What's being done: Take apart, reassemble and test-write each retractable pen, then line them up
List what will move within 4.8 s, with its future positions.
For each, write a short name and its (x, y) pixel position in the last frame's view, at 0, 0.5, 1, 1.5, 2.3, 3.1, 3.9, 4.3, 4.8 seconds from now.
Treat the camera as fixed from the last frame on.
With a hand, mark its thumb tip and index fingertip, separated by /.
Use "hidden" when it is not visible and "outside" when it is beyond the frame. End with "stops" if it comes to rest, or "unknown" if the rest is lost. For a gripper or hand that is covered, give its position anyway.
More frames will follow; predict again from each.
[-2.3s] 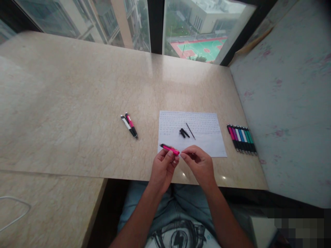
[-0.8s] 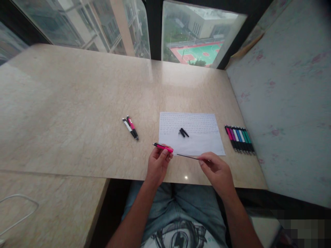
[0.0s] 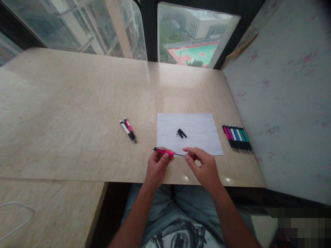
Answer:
thin ink refill: (179, 155) (174, 153) stops
black lower pen barrel: (183, 133) (183, 133) (183, 133) (183, 133) (183, 133) (183, 133) (183, 132) (191, 149) (186, 153)
right hand: (187, 157)/(183, 152) (191, 134)/(185, 129) (187, 133)/(184, 133) (190, 135)/(187, 133) (186, 157)/(186, 155) (185, 156)/(185, 155) (186, 135)/(186, 135) (197, 152)/(196, 151) (194, 156)/(190, 155)

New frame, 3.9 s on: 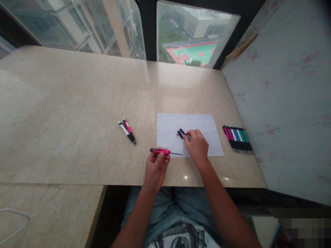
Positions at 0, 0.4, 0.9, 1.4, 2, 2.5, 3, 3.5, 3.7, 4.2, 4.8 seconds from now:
pink retractable pen: (160, 151) (159, 151) (161, 151) (165, 152) (167, 155) (168, 155) (169, 155) (169, 155) (169, 156) (168, 155) (165, 152)
black lower pen barrel: (184, 133) (192, 151) (187, 155) (180, 154) (180, 156) (180, 157) (181, 158) (183, 157) (180, 158) (178, 157) (177, 154)
left hand: (164, 153)/(163, 151) (163, 153)/(162, 151) (165, 154)/(163, 151) (168, 156)/(166, 152) (170, 156)/(169, 154) (170, 157)/(169, 155) (172, 157)/(171, 155) (170, 157)/(170, 156) (172, 158)/(171, 157) (170, 157)/(170, 155) (166, 154)/(165, 152)
right hand: (186, 136)/(186, 136) (198, 154)/(197, 152) (195, 157)/(191, 157) (186, 157)/(183, 155) (184, 157)/(186, 163) (183, 156)/(186, 164) (184, 157)/(187, 166) (181, 160)/(184, 161) (183, 158)/(187, 168) (182, 158)/(185, 166) (187, 136)/(187, 136)

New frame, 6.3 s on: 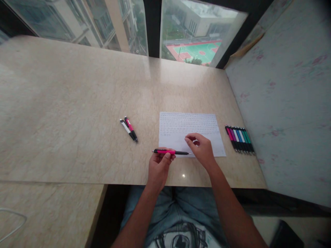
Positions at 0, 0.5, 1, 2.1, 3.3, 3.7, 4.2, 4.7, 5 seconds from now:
pink retractable pen: (169, 152) (170, 152) (171, 152) (172, 153) (174, 152) (190, 147) (197, 142) (203, 140) (202, 140)
silver pen tip cone: (186, 138) (190, 153) (191, 154) (192, 156) hidden hidden hidden hidden hidden
left hand: (170, 153)/(168, 151) (171, 154)/(169, 151) (172, 154)/(170, 152) (173, 155)/(171, 153) (179, 158)/(176, 157) (169, 156)/(174, 154) (163, 154)/(166, 149) (164, 154)/(167, 150) (165, 155)/(168, 150)
right hand: (187, 140)/(185, 140) (192, 155)/(190, 155) (192, 155)/(190, 156) (192, 154)/(193, 164) (180, 166)/(179, 163) (185, 156)/(189, 137) (193, 146)/(207, 129) (198, 145)/(216, 129) (198, 144)/(213, 129)

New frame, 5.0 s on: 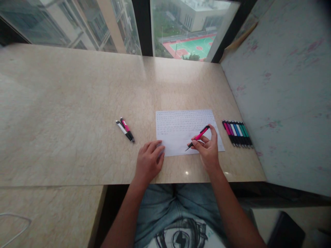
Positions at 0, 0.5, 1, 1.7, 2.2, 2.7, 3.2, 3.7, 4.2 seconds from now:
pink retractable pen: (198, 137) (197, 136) (194, 135) (185, 138) (185, 137) (185, 138) (185, 138) (184, 135) (181, 136)
left hand: (162, 154)/(165, 149) (164, 154)/(165, 151) (165, 155)/(165, 150) (164, 155)/(166, 148) (165, 156)/(166, 145) (168, 157)/(169, 143) (167, 157)/(168, 143) stops
right hand: (194, 141)/(209, 125) (193, 140)/(210, 125) (189, 137)/(200, 123) (173, 131)/(174, 136) (174, 131)/(174, 136) (174, 131)/(174, 136) (174, 131)/(173, 136) (173, 130)/(175, 139) (171, 130)/(174, 139)

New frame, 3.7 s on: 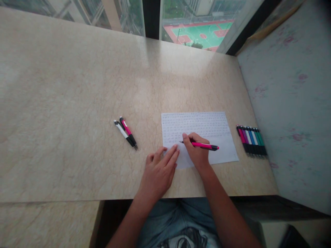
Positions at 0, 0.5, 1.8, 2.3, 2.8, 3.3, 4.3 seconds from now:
pink retractable pen: (200, 145) (196, 145) (205, 139) (214, 150) (218, 153) (243, 136) (247, 144)
left hand: (174, 164)/(180, 152) (174, 164)/(179, 152) (173, 164)/(178, 153) (171, 163)/(177, 155) (174, 165)/(178, 157) (173, 163)/(177, 156) (169, 169)/(173, 160)
right hand: (184, 135)/(186, 146) (182, 136)/(184, 145) (195, 137)/(205, 124) (210, 146)/(221, 131) (211, 149)/(223, 132) (242, 138)/(237, 135) (224, 148)/(220, 144)

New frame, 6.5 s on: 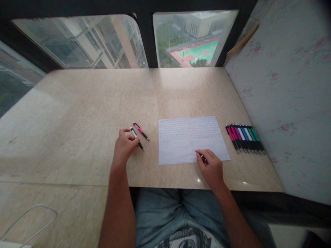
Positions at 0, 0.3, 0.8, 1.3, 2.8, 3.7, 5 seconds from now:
white retractable pen: (136, 138) (158, 155) (167, 162) (165, 160) (162, 159) stops
silver pen tip cone: hidden hidden hidden hidden (184, 157) (179, 137) (175, 137)
black rubber pen grip: hidden (168, 160) (179, 163) (176, 161) (173, 159) (173, 158) (179, 136)
left hand: (139, 138)/(131, 131) (159, 156)/(156, 148) (175, 164)/(175, 162) (172, 161)/(170, 159) (167, 158)/(167, 157) (166, 158)/(166, 157) (169, 159)/(169, 158)
right hand: (199, 155)/(195, 154) (179, 162)/(173, 168) (185, 160)/(186, 173) (183, 162)/(183, 164) (186, 159)/(185, 158) (182, 137)/(178, 134) (181, 145)/(181, 152)

